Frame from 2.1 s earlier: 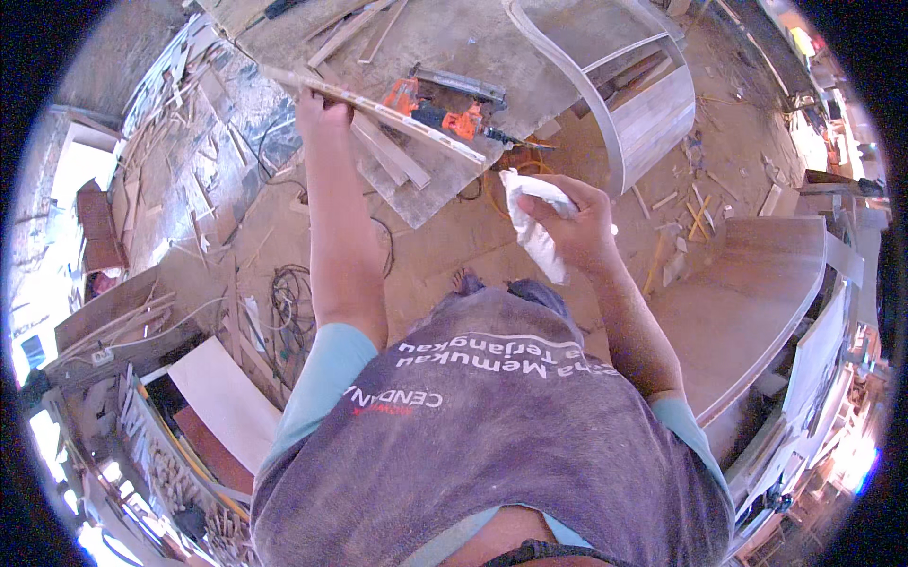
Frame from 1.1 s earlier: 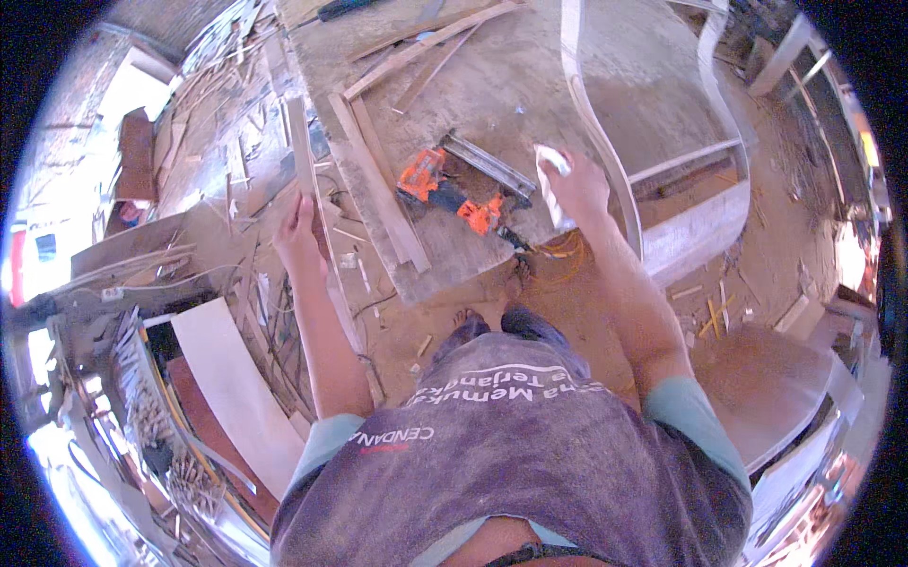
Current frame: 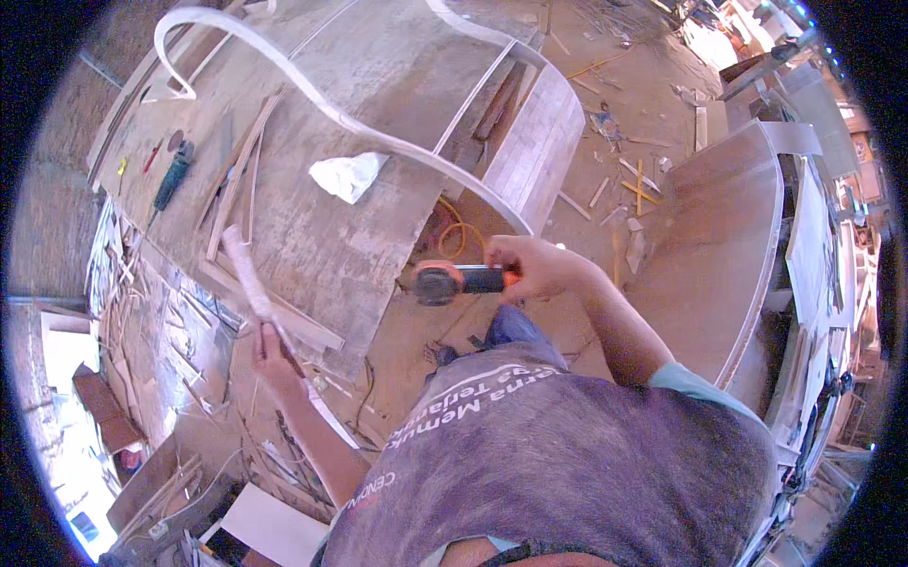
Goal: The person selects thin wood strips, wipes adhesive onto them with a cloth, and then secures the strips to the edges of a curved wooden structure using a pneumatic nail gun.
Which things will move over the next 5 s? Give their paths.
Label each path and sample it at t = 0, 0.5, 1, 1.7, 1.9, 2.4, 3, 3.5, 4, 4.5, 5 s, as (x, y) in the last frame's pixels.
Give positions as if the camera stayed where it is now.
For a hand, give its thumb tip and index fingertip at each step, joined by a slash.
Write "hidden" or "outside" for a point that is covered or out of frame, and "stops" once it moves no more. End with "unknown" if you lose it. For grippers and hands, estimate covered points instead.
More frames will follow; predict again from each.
thin wood strip: hidden (376, 195) (447, 145) (501, 113) (499, 109) (501, 115) (503, 114) (507, 112) (507, 107) (506, 106) (512, 101)
orange pneumatic nail gun: (461, 279) (687, 178) (692, 122) (603, 61) (584, 60) (566, 58) (587, 53) (597, 48) (588, 49) (573, 51) (567, 57)
right hand: (501, 301)/(491, 265) (690, 202)/(696, 189) (694, 134)/(699, 129) (610, 76)/(607, 69) (585, 72)/(579, 73) (564, 72)/(559, 73) (590, 66)/(584, 52) (600, 60)/(594, 49) (594, 62)/(589, 56) (569, 54)/(572, 63) (557, 58)/(560, 68)

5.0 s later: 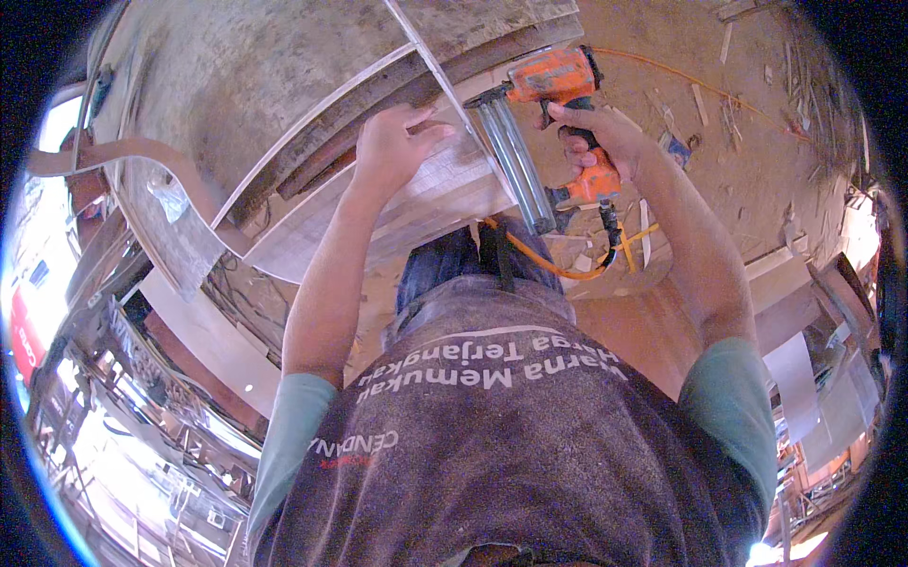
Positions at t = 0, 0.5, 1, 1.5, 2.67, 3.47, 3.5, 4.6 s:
thin wood strip: (346, 173) (345, 171) (346, 168) (342, 175) (337, 178) stops
orange pneumatic nail gun: (553, 130) (548, 127) (552, 130) (555, 131) (531, 78) (455, 54) (456, 54) (412, 75)
left hand: (453, 135)/(431, 115) (453, 133)/(429, 114) (449, 133)/(427, 111) (448, 136)/(425, 111) (362, 187)/(355, 162) (369, 183)/(364, 163) (369, 183)/(363, 163) (363, 177)/(364, 160)
right hand: (551, 108)/(545, 125) (548, 108)/(545, 126) (549, 112)/(543, 130) (558, 108)/(550, 126) (511, 78)/(548, 77) (436, 61)/(473, 46) (437, 61)/(475, 45) (391, 89)/(431, 72)

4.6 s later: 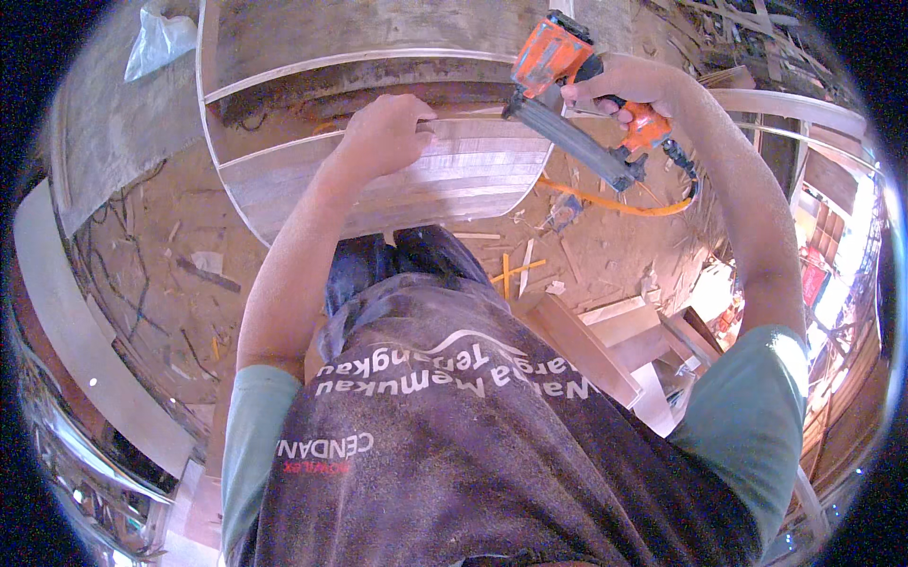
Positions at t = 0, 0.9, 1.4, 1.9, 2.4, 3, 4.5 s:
thin wood strip: (380, 129) (373, 129) (370, 134) (369, 134) (379, 123) (398, 112) (370, 116)
orange pneumatic nail gun: (579, 96) (568, 89) (530, 87) (524, 86) (578, 99) (586, 281) (469, 339)
left hand: (428, 137)/(426, 121) (394, 141)/(377, 106) (355, 149)/(344, 125) (357, 149)/(347, 127) (376, 137)/(364, 101) (435, 135)/(448, 109) (245, 152)/(256, 130)
right hand: (567, 95)/(581, 101) (554, 87)/(568, 96) (514, 88)/(535, 93) (510, 91)/(530, 92) (559, 104)/(577, 100) (575, 276)/(581, 279) (465, 331)/(465, 338)

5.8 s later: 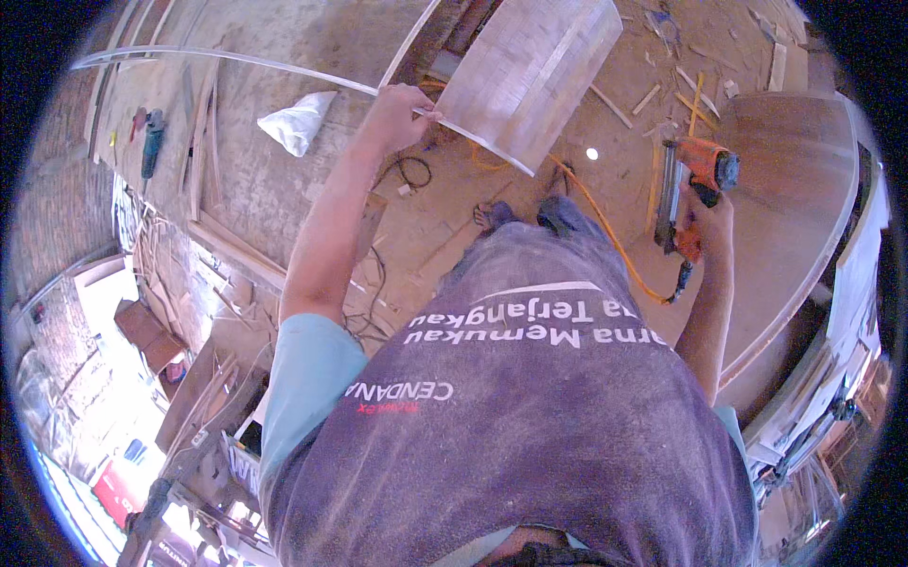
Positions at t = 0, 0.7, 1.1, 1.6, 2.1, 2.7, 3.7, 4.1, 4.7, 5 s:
thin wood strip: (471, 51) (467, 52) (478, 40) (477, 36) (489, 23) (489, 30) (492, 39) (497, 39) (498, 38) (489, 34)
orange pneumatic nail gun: (695, 191) (678, 191) (668, 190) (674, 181) (679, 181) (694, 83) outside outside outside outside
left hand: (438, 119)/(430, 111) (440, 114)/(428, 111) (446, 111)/(441, 103) (447, 119)/(443, 109) (454, 119)/(445, 100) (493, 55)/(471, 60) (515, 33)/(492, 35) (521, 19)/(515, 20) (530, 19)/(509, 19) (495, 43)/(464, 45)
right hand: (684, 183)/(690, 192) (664, 184)/(673, 195) (656, 187)/(665, 193) (664, 179)/(673, 185) (670, 178)/(678, 189) (686, 87)/(691, 86) outside outside outside outside

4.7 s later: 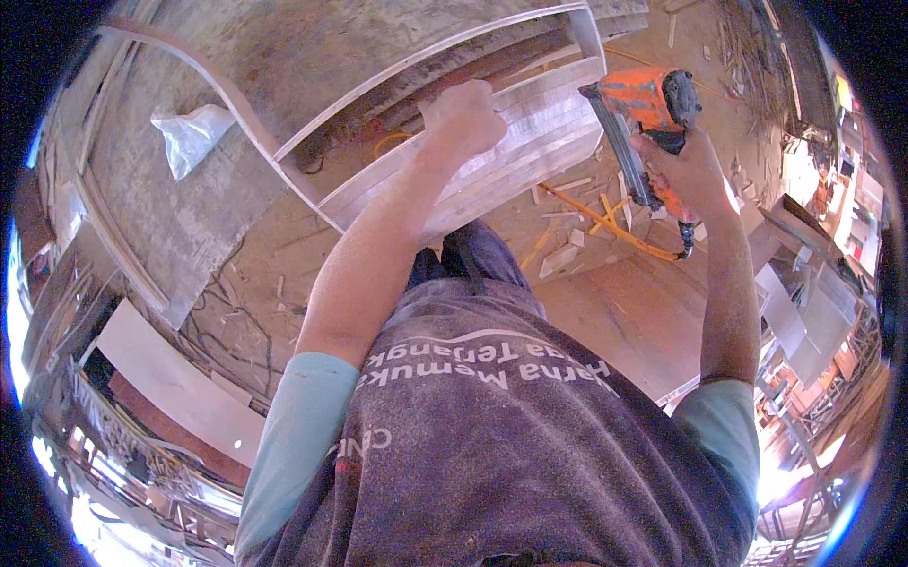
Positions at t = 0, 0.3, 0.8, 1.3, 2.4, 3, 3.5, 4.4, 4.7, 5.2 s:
thin wood strip: (451, 119) (439, 126) (442, 132) (445, 134) (445, 136) (421, 145) (418, 150) (418, 153) (418, 144) (422, 131)
orange pneumatic nail gun: (645, 128) (640, 107) (532, 72) (499, 64) (498, 63) (469, 67) (451, 81) (446, 84) (555, 93) (571, 292)
left hand: (500, 121)/(481, 101) (437, 144)/(406, 120) (437, 160)/(417, 140) (434, 159)/(421, 147) (438, 159)/(426, 155) (390, 179)/(382, 157) (391, 183)/(386, 180) (393, 184)/(386, 180) (386, 176)/(383, 166) (334, 198)/(339, 179)
right hand: (635, 139)/(649, 143) (626, 115)/(639, 111) (515, 84)/(542, 75) (476, 76)/(512, 61) (481, 72)/(511, 55) (446, 76)/(486, 60) (428, 92)/(468, 75) (429, 95)/(461, 78) (537, 105)/(566, 98) (559, 291)/(566, 296)

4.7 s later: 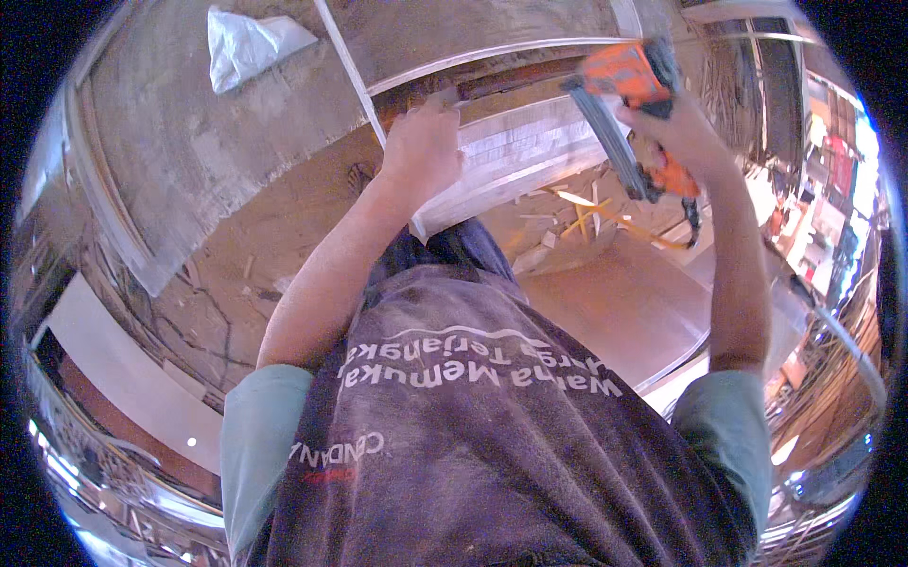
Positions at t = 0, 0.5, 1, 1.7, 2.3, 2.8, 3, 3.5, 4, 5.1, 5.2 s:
thin wood strip: (490, 122) (501, 111) (477, 101) (485, 108) (475, 95) (473, 122) (473, 122) (481, 117) (477, 117) (491, 111) (491, 111)
orange pneumatic nail gun: (631, 111) (592, 277) (576, 320) (527, 364) (492, 361) (457, 326) (444, 314) (405, 236) (411, 246) (421, 283) (432, 286)
left hand: (452, 145)/(448, 135) (390, 157)/(397, 139) (382, 136)/(378, 119) (405, 139)/(404, 121) (394, 124)/(389, 106) (386, 152)/(403, 129) (388, 157)/(399, 131) (442, 146)/(453, 128) (438, 149)/(468, 114) (401, 155)/(392, 127) (401, 153)/(391, 125)
right hand: (620, 116)/(634, 116) (583, 276)/(586, 281) (570, 313)/(570, 315) (527, 358)/(521, 365) (482, 355)/(482, 356) (445, 322)/(447, 323) (429, 312)/(433, 313) (384, 244)/(405, 232) (379, 238)/(413, 229) (397, 285)/(417, 277) (408, 288)/(428, 280)

